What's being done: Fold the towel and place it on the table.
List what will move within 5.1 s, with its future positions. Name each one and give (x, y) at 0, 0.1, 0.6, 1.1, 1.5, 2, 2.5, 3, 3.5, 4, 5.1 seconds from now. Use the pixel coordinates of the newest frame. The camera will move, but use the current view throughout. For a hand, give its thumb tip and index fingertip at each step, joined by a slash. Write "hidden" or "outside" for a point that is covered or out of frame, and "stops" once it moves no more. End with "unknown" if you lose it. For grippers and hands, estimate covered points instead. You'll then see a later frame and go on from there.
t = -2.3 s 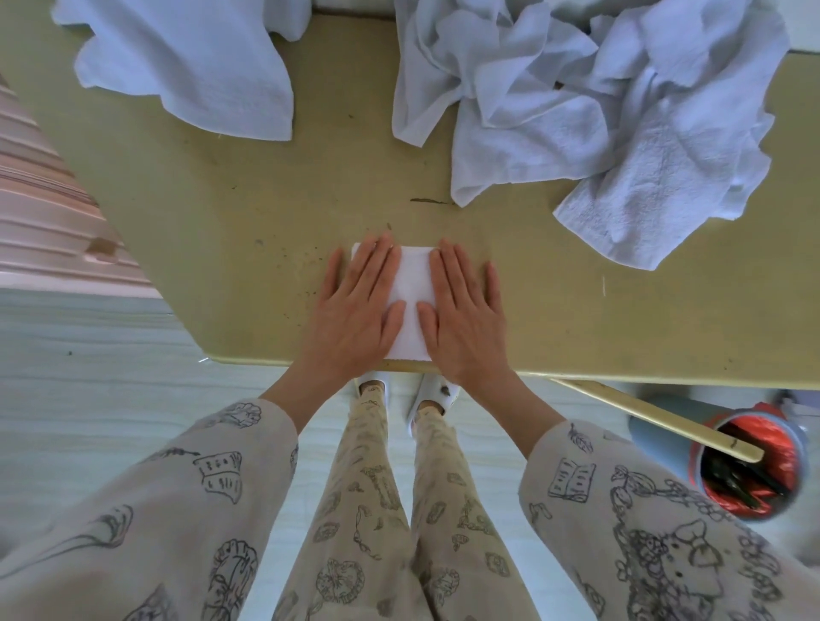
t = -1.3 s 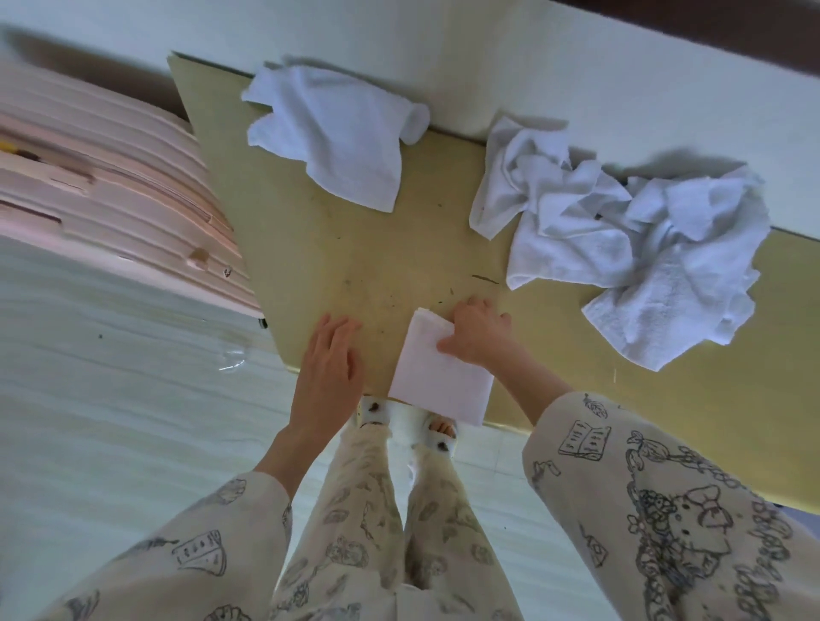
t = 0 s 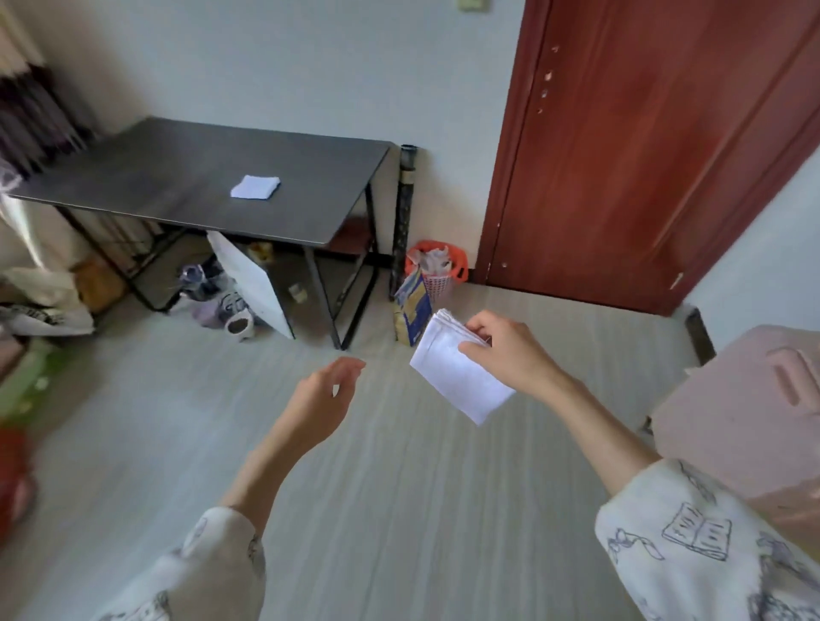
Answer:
white towel: (461, 368) (408, 343) (272, 212) (242, 172) (254, 173) (295, 193) (302, 199) (298, 189) (298, 189) hidden hidden
left hand: (350, 370)/(364, 364) (306, 351)/(321, 346) (239, 219)/(239, 210) (232, 160)/(234, 149) (248, 159)/(250, 157) (288, 176)/(289, 179) (294, 180)/(294, 185) (288, 168)/(290, 170) (290, 186)/(298, 191) (369, 281)/(371, 285) outside
right hand: (463, 344)/(463, 339) (410, 317)/(411, 312) (266, 202)/(268, 199) (243, 162)/(244, 166) (262, 163)/(265, 167) (309, 181)/(311, 185) (317, 184)/(317, 189) (318, 180)/(328, 183) (314, 195)/(325, 201) (378, 322)/(389, 331) outside

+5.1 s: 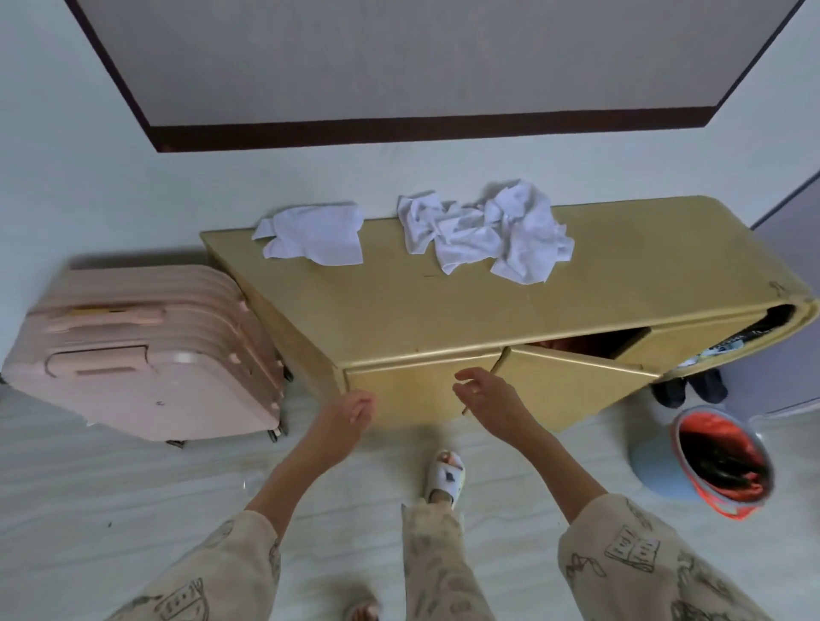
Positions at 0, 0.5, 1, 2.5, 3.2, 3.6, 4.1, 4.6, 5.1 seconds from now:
white towel with small label: (528, 252) (528, 252) (529, 247) (413, 170) (397, 281) (394, 294) (396, 300) stops
left hand: (370, 406)/(376, 409) (437, 296)/(439, 300) (441, 285)/(443, 292) (355, 169)/(355, 170) (349, 313)/(350, 316) (341, 287)/(342, 290) (342, 286)/(340, 293) (342, 285)/(338, 291) (379, 278)/(380, 281)
right hand: (455, 385)/(453, 378) (505, 274)/(507, 271) (494, 276)/(494, 273) (450, 120)/(451, 121) (452, 282)/(452, 280) (440, 275)/(444, 282) (442, 275)/(441, 281) (439, 273)/(443, 277) (413, 282)/(411, 278)

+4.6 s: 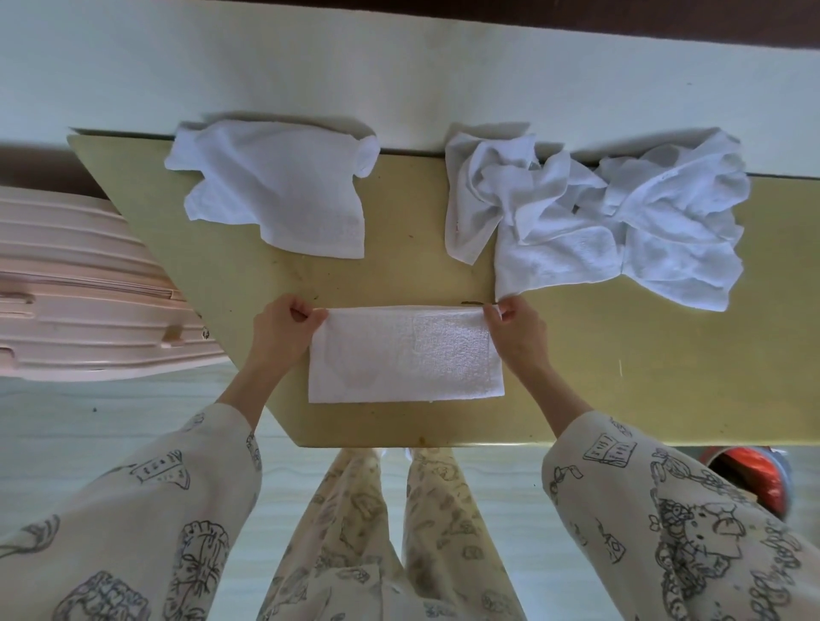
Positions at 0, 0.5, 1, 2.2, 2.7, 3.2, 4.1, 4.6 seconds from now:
left hand: (321, 308)/(313, 314) (385, 306)/(386, 307) (397, 303)/(393, 302) (363, 346)/(354, 309) (340, 328)/(319, 302) (339, 317)/(315, 321) (316, 301)/(314, 322) (314, 295)/(315, 294)
right hand: (490, 305)/(494, 303) (441, 316)/(441, 306) (436, 298)/(436, 300) (422, 353)/(432, 311) stops

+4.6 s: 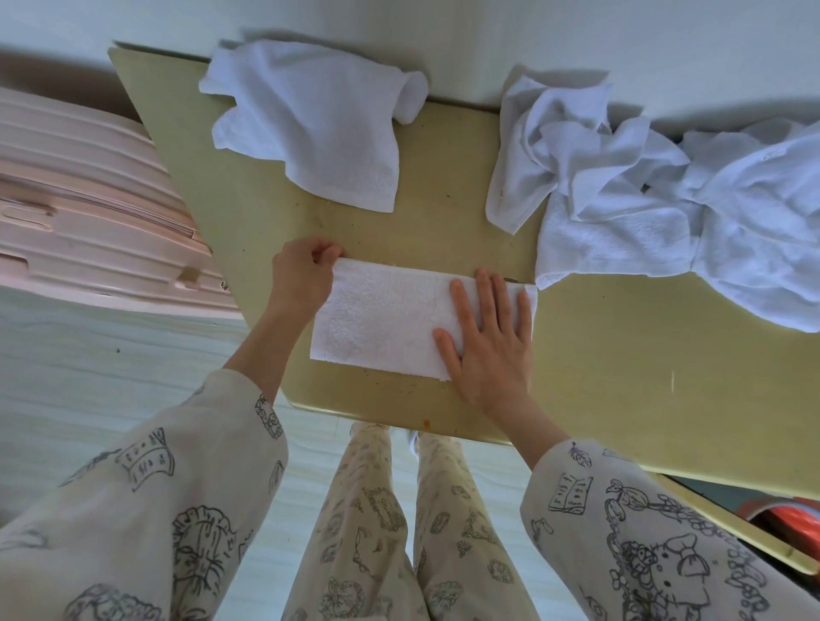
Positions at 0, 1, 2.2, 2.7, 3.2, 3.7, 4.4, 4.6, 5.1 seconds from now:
white towel with small label: (415, 320) (425, 321) (477, 364) (471, 382) (474, 384) (472, 385) (471, 384) (475, 387) (470, 377)
left hand: (332, 244)/(335, 245) (341, 263)/(329, 265) (439, 324)/(411, 305) (474, 328)/(478, 311) (460, 321)/(460, 319) (458, 320)/(458, 320) (430, 316)/(445, 301) (462, 363)/(480, 338) (464, 366)/(462, 321)
right hand: (441, 327)/(461, 281) (442, 327)/(460, 282) (506, 331)/(511, 329) (531, 351)/(527, 345) (539, 354)/(529, 348) (535, 351)/(533, 353) (546, 348)/(541, 349) (504, 371)/(501, 342) (480, 373)/(503, 337)

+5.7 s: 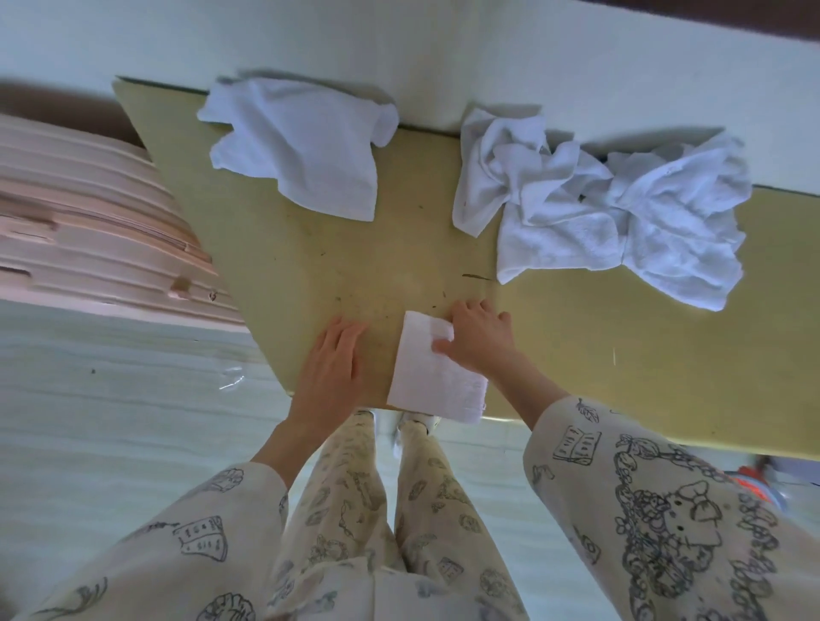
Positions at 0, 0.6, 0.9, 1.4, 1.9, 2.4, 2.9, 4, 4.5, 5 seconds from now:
white towel with small label: (436, 369) (378, 381) (178, 593) outside hidden hidden hidden outside outside outside
left hand: (348, 346)/(359, 321) (259, 438)/(249, 405) outside outside outside unknown
right hand: (434, 338)/(453, 315) (376, 357)/(391, 361) (145, 598)/(153, 556) unknown

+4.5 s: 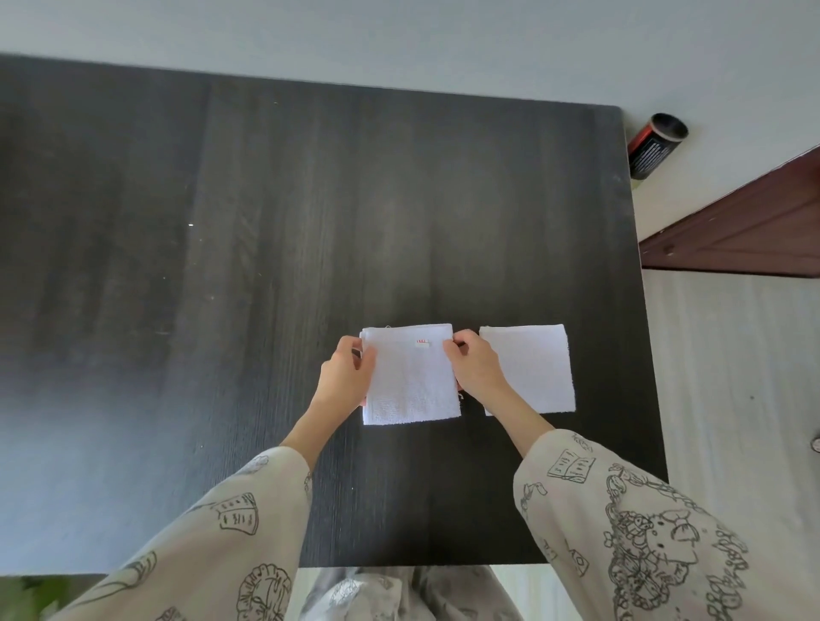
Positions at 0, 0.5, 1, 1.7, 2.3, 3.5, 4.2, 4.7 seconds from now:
left hand: (372, 344)/(366, 345) (350, 358)/(347, 346) (678, 594)/(681, 576) outside outside outside outside outside
right hand: (448, 340)/(447, 344) (468, 371)/(470, 361) outside outside outside outside outside outside

